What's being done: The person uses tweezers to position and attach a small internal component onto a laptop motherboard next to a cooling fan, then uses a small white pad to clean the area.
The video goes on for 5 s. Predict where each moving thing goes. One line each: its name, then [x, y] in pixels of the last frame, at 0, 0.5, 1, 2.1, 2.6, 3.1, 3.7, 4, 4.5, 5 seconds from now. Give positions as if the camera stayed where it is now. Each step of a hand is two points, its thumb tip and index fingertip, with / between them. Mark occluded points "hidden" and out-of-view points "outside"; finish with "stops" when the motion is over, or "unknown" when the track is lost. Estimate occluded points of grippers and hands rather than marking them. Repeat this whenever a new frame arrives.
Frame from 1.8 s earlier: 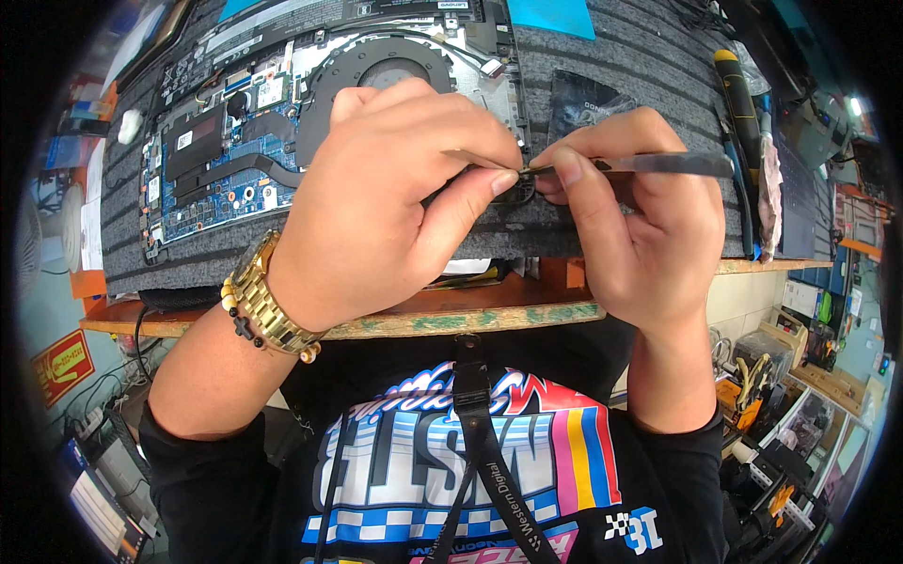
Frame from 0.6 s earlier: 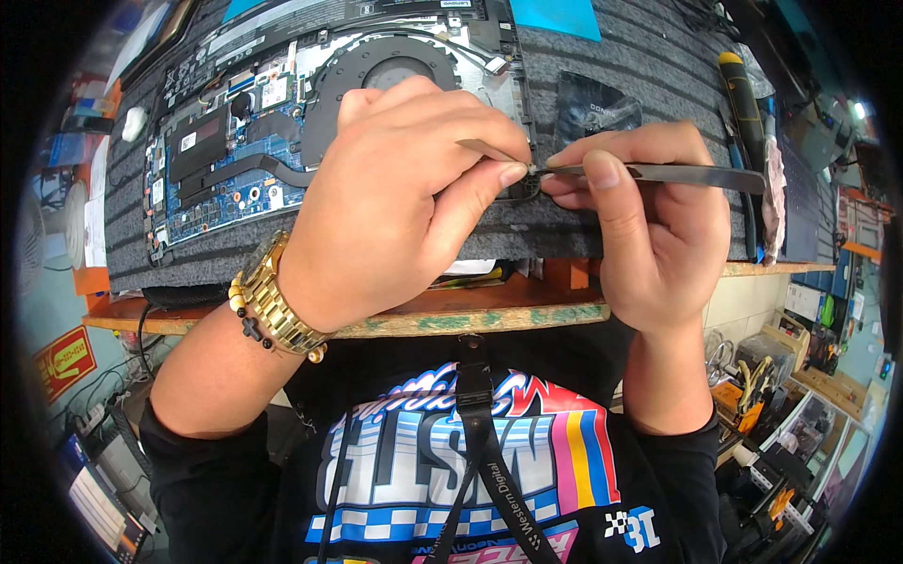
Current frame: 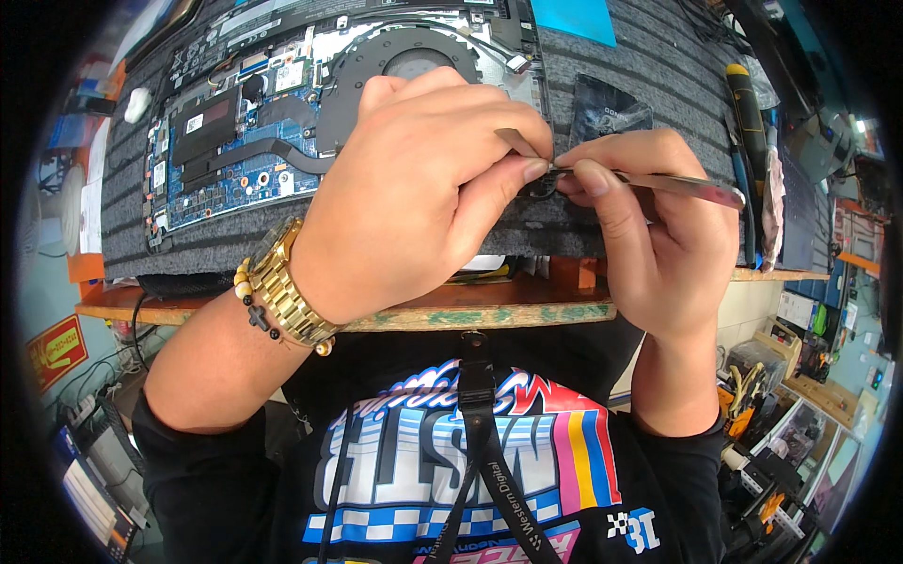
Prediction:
metal tweezers: [649, 180] [657, 178] [660, 175] [648, 168] [646, 163] [655, 163] [666, 172] [668, 189] [664, 185] [685, 168]
thin flat metal blade: [522, 147] [518, 145] [517, 144] [499, 144] [500, 136] [509, 147] [510, 135] [498, 136] [512, 146] [510, 139]
right hand: [593, 166]/[585, 164] [600, 166]/[600, 152] [605, 162]/[608, 148] [586, 155]/[583, 156] [581, 150]/[580, 155] [592, 149]/[597, 142] [630, 153]/[627, 147] [615, 161]/[614, 165] [633, 170]/[628, 167] [663, 156]/[657, 142]

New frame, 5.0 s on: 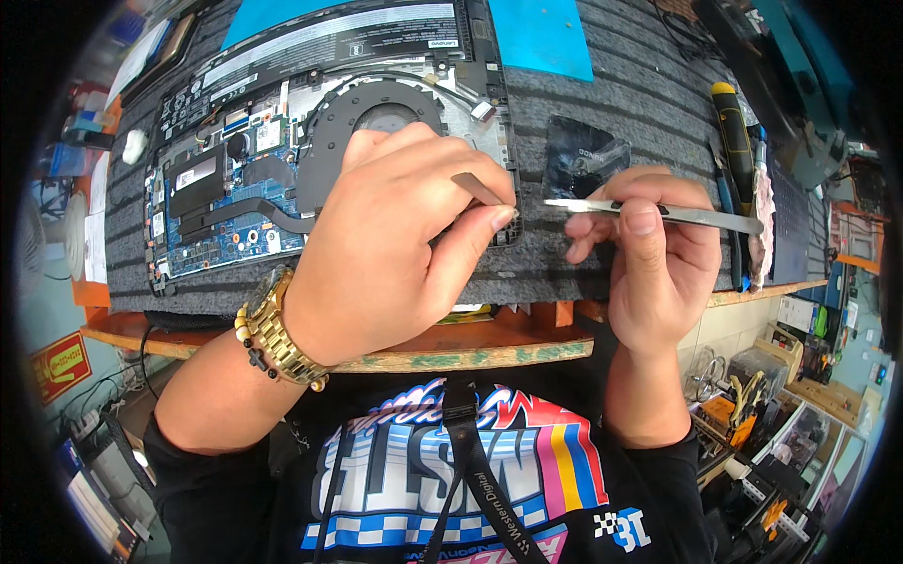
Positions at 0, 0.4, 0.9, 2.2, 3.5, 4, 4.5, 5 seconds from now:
metal tweezers: [656, 211] [631, 219] [611, 236] [620, 253] [595, 263] [600, 257] [615, 264] [619, 271]
thin flat metal blade: [481, 192] [491, 194] [474, 212] [500, 184] [487, 166] [494, 164] [508, 165] [508, 163]
left hand: [486, 215]/[494, 208] [489, 214]/[498, 209] [468, 226]/[483, 220] [478, 216]/[483, 207] [474, 205]/[478, 201] [480, 205]/[484, 199] [494, 203]/[497, 198] [495, 205]/[499, 196]
right hand: [633, 201]/[629, 185] [608, 197]/[610, 189] [584, 220]/[591, 208] [591, 239]/[592, 232] [542, 250]/[535, 237] [534, 231]/[536, 231] [558, 236]/[560, 231] [562, 240]/[568, 236]

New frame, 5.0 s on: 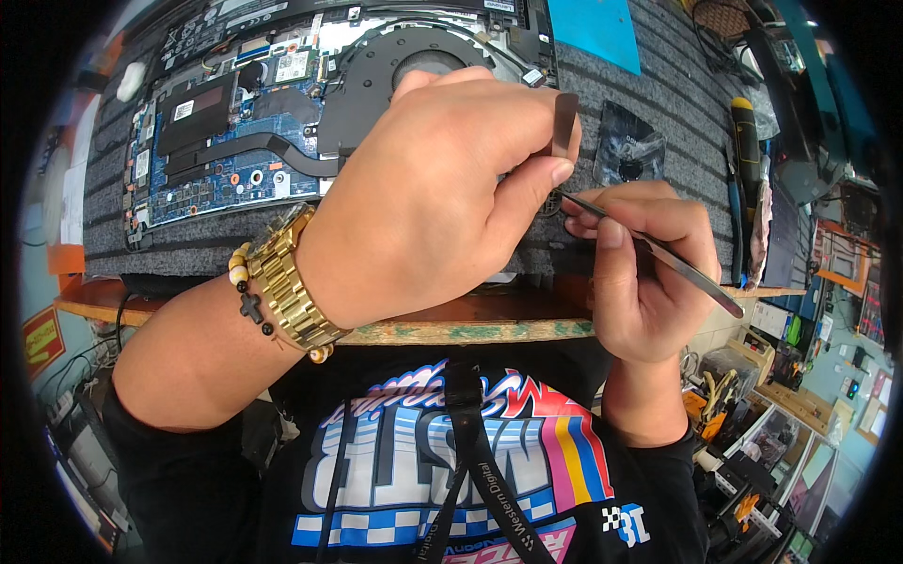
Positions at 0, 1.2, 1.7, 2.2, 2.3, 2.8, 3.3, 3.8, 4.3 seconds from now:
metal tweezers: [655, 250] [639, 209] [638, 240] [634, 239] [635, 240] [627, 221] [643, 213] [632, 199] [643, 197]
thin flat metal blade: [563, 130] [536, 115] [533, 103] [533, 102] [535, 103] [534, 108] [536, 102] [542, 102] [566, 133]
left hand: [544, 170]/[550, 161] [538, 158]/[531, 156] [540, 144]/[532, 142] [536, 145]/[533, 139] [537, 144]/[534, 138] [537, 152]/[530, 146] [534, 146]/[528, 144] [538, 149]/[535, 139] [553, 158]/[554, 151]
right hand: [600, 214]/[609, 210] [583, 193]/[591, 190] [591, 207]/[592, 200] [586, 208]/[590, 201] [587, 208]/[590, 201] [577, 204]/[582, 192] [599, 195]/[596, 192] [575, 193]/[588, 187] [586, 184]/[592, 179]

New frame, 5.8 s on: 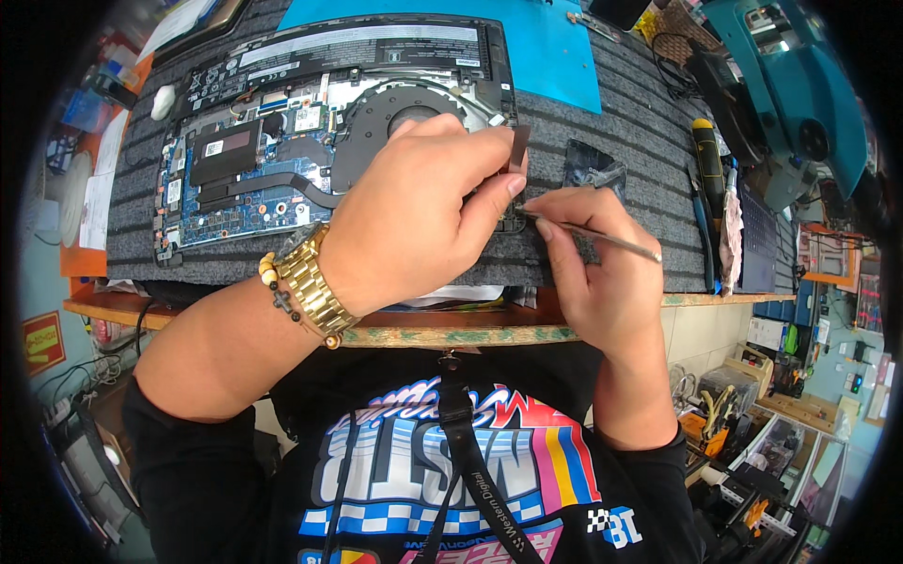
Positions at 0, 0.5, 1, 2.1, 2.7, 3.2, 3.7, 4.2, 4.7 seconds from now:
metal tweezers: [591, 234] [598, 218] [609, 229] [607, 230] [605, 225] [604, 230] [611, 226] [597, 233] [607, 234]
left hand: [509, 181]/[508, 175] [510, 183]/[508, 175] [511, 188]/[505, 181] [511, 196]/[507, 186] [508, 194]/[497, 189] [513, 194]/[510, 182] [514, 186]/[510, 175] stops

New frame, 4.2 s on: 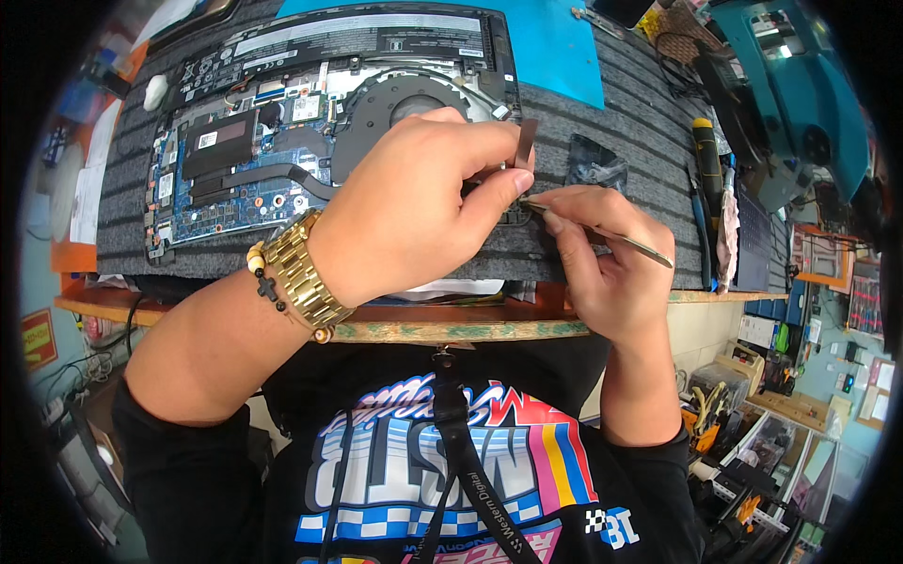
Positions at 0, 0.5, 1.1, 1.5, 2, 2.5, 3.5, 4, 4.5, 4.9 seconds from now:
metal tweezers: [598, 230] [608, 231] [603, 243] [601, 251] [597, 256] [596, 257] [595, 254] [601, 227] [604, 203] [603, 198]
right hand: [555, 214]/[549, 206] [560, 215]/[558, 203] [559, 223]/[560, 218] [557, 227]/[560, 219] [551, 229]/[558, 221] [553, 228]/[556, 220] [552, 232]/[556, 223] [553, 218]/[556, 209] [557, 206]/[556, 195] [559, 203]/[555, 193]

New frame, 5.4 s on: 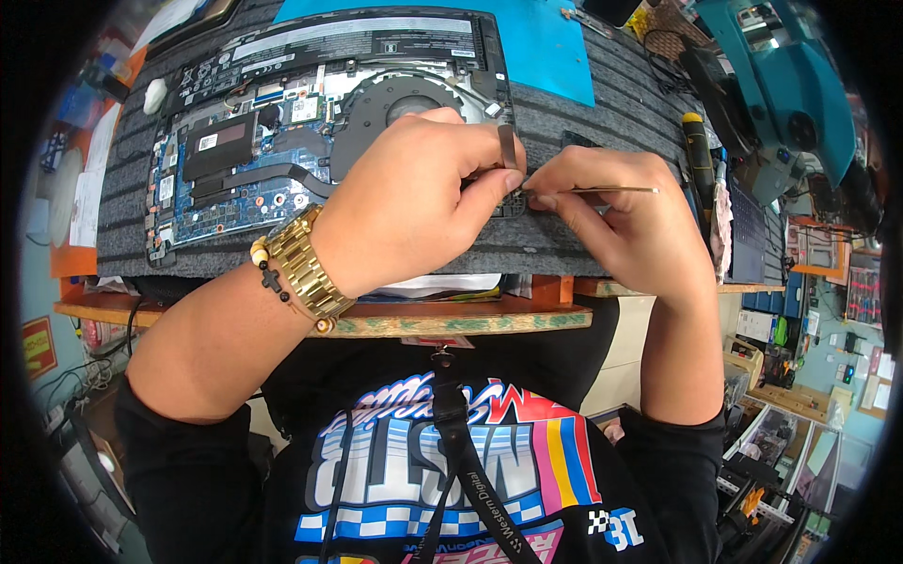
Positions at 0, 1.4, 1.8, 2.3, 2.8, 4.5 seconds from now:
metal tweezers: [591, 190] [591, 181] [593, 181] [595, 182] [599, 181] [602, 209]

